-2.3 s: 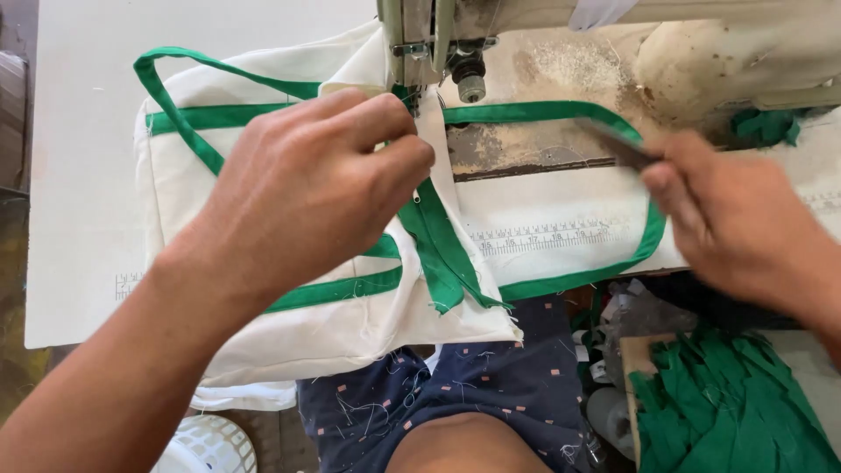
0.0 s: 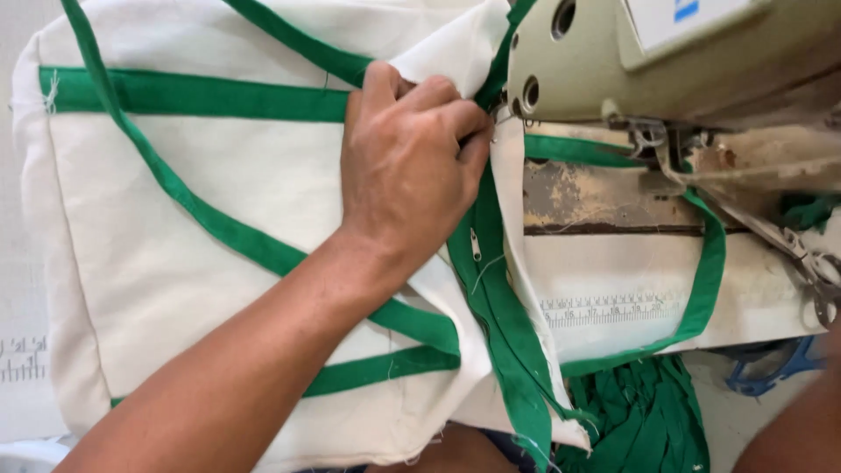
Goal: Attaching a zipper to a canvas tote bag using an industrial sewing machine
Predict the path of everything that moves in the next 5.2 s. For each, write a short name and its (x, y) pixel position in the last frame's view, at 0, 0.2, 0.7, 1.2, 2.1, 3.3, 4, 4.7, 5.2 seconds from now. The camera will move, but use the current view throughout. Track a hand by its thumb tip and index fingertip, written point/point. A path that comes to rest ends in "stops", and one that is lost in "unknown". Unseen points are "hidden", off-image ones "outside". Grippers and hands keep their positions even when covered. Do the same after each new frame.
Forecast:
white canvas tote bag with green straps and zipper: (289, 217) (291, 208) (301, 199) (300, 199) (324, 319) (319, 197) (315, 197) (325, 240) (329, 244)
large metal scissors: (782, 240) (782, 240) (782, 240) (782, 240) (782, 240) (782, 240) (782, 240) (782, 240) (750, 220)
left hand: (497, 121)/(486, 123) (501, 127)/(486, 127) (507, 119)/(477, 130) (506, 117)/(484, 125) (515, 177)/(496, 161) (494, 225)/(507, 172) (496, 226)/(506, 173) (491, 230)/(509, 174) (485, 229)/(509, 172)
right hand: (800, 251)/(800, 254) (610, 164)/(608, 151) (598, 160)/(555, 140) (588, 169)/(550, 150) (653, 88)/(662, 82) (630, 142)/(539, 140) (500, 193)/(513, 134) (594, 171)/(634, 179) (781, 220)/(792, 229)

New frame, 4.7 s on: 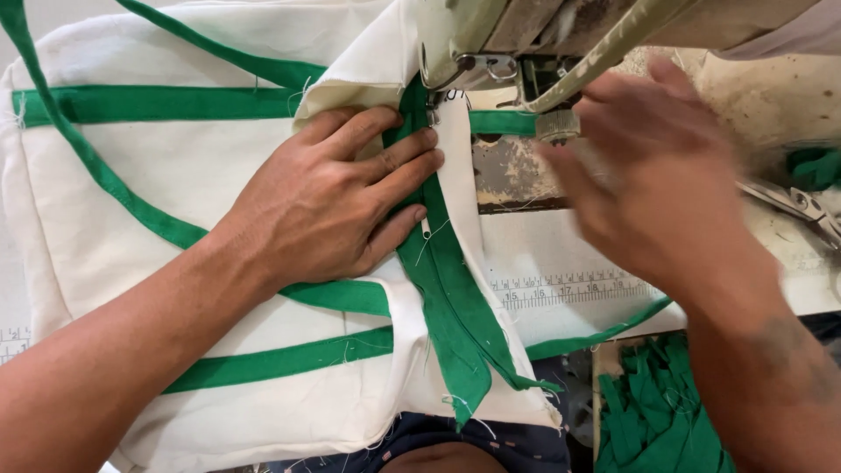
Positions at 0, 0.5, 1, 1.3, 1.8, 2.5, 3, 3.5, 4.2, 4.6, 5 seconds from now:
white canvas tote bag with green straps and zipper: (256, 230) (260, 234) (262, 232) (263, 231) (261, 231) (284, 305) (280, 262) (255, 263) (260, 239) (264, 240) (261, 228)
large metal scissors: (798, 204) (763, 188) (778, 227) stops
left hand: (426, 211)/(439, 154) (420, 211)/(438, 153) (421, 212)/(441, 151) (420, 204)/(440, 148) (419, 212)/(436, 159) (440, 290)/(424, 235) (417, 401)/(467, 367) (443, 297)/(448, 268) (452, 277)/(434, 250) (445, 288)/(463, 232) (444, 276)/(410, 238)
right hand: (539, 145)/(585, 150) (800, 184)/(814, 193) (669, 126)/(685, 111) (513, 109)/(505, 102) (529, 85)/(511, 99) (558, 253)/(561, 247) (499, 371)/(523, 360) (482, 373)/(500, 414) (470, 375)/(492, 394) (475, 286)/(472, 214) (466, 291)/(461, 200)

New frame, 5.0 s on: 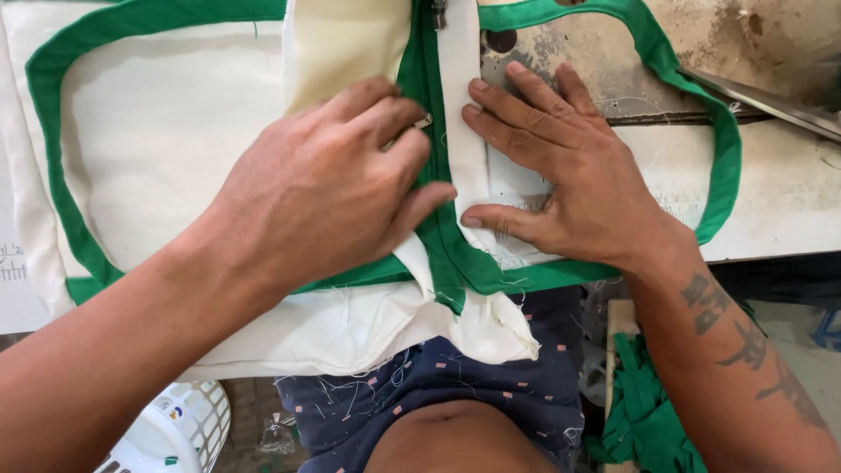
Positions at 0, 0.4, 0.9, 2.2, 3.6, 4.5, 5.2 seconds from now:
white canvas tote bag with green straps and zipper: (250, 138) (255, 140) (252, 141) (257, 155) (245, 162) (297, 191) (301, 186)
left hand: (445, 197)/(408, 153) (447, 204)/(432, 131) (443, 223)/(437, 142) (409, 114)/(424, 41) (386, 237)/(354, 209) (398, 407)/(418, 395) (366, 430)/(371, 439)
right hand: (470, 218)/(464, 111) (466, 219)/(460, 114) (459, 238)/(454, 133) (454, 135)/(463, 16) (418, 397)/(451, 368) (513, 183)/(544, 100) (500, 142)/(490, 99)

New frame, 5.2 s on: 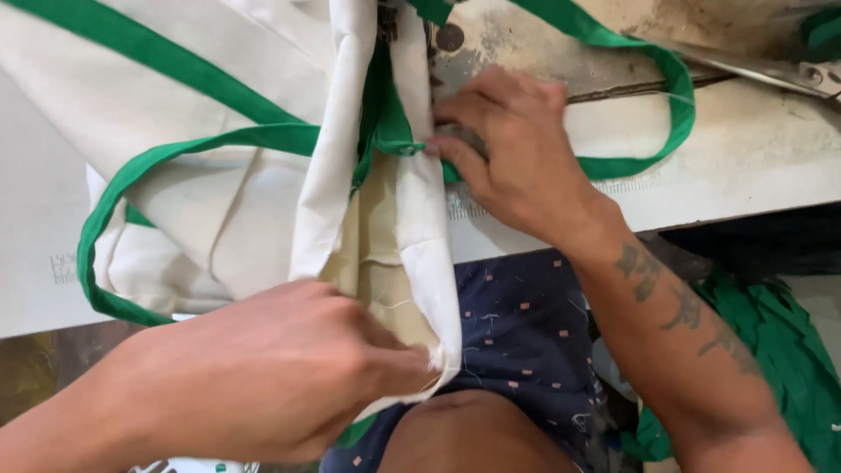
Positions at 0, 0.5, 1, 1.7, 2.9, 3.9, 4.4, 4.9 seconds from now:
white canvas tote bag with green straps and zipper: (282, 184) (252, 161) (280, 173) (276, 174) (262, 180) (262, 178) (261, 173) (264, 187)
left hand: (353, 388)/(355, 394) (298, 370)/(342, 334) (464, 250)/(469, 243) (390, 240)/(427, 186) (389, 235)/(425, 176) (390, 214)/(418, 158) (363, 231)/(411, 176) (383, 246)/(413, 190)
right hand: (460, 133)/(448, 97) (543, 198)/(544, 154) (455, 274)/(476, 265) (476, 270)/(476, 276) (448, 275)/(460, 269) (429, 286)/(469, 243) (460, 279)/(465, 285) (462, 282)/(470, 294)

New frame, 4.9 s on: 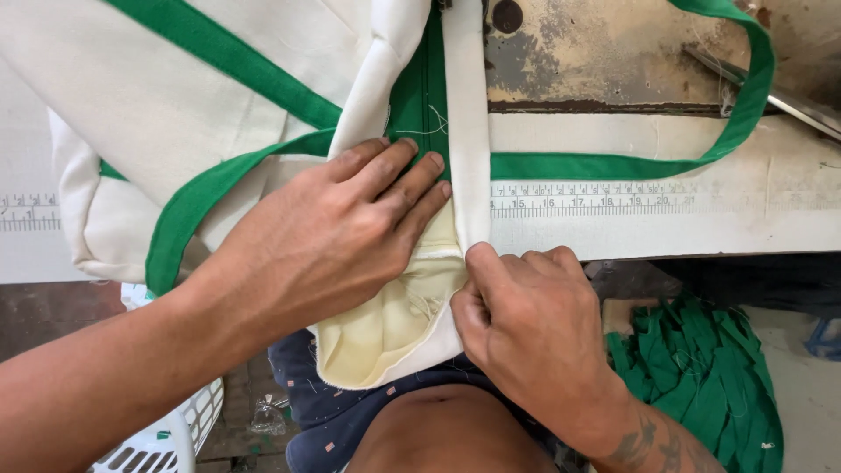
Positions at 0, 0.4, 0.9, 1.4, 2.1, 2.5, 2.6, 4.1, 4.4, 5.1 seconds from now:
white canvas tote bag with green straps and zipper: (276, 145) (263, 129) (272, 144) (296, 190) (290, 174) (264, 123) (261, 129) (300, 170) (300, 168) (305, 163)
left hand: (403, 232)/(446, 175) (377, 203)/(432, 152) (419, 243)/(460, 188) (381, 159)/(401, 153) (404, 92)/(410, 83) (444, 160)/(421, 143) (438, 188)/(426, 141) unknown
right hand: (480, 282)/(489, 297) (469, 266)/(473, 262) (465, 270)/(474, 278) (454, 234)/(450, 154) (458, 238)/(446, 160) (458, 237)/(443, 163) (452, 237)/(470, 110) (458, 234)/(450, 137) stops

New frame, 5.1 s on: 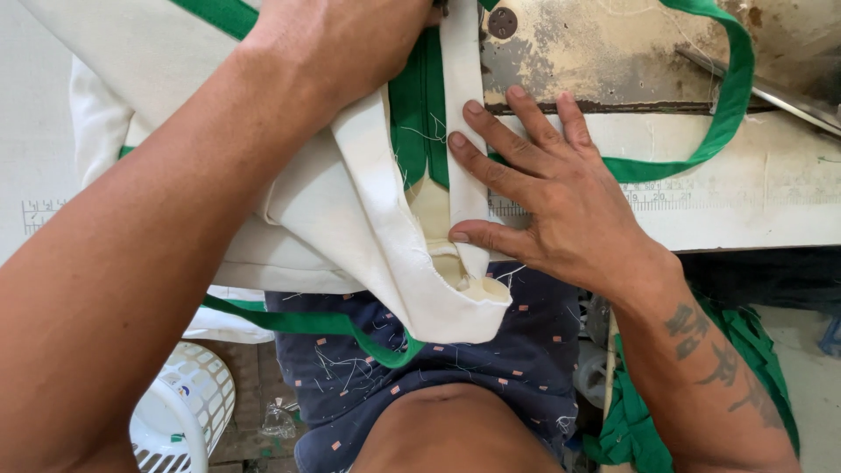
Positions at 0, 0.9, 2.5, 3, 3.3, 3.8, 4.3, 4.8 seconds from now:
white canvas tote bag with green straps and zipper: (309, 171) (280, 146) (276, 136) (270, 127) (262, 119) (262, 117) (272, 139) (282, 119)
large metal scissors: (802, 109) (802, 109) (802, 109) (825, 118) (773, 137) (568, 211) (814, 208) (767, 244)
left hand: (420, 43)/(412, 24) (421, 167)/(433, 139) (425, 164)/(404, 186) (415, 146)/(397, 173) (424, 144)/(408, 169) (432, 189)/(424, 223) (415, 178)/(411, 160) (458, 177)/(485, 188)
right hand: (458, 236)/(451, 141) (455, 240)/(445, 145) (725, 162)/(752, 115) (812, 161)/(810, 144) unknown

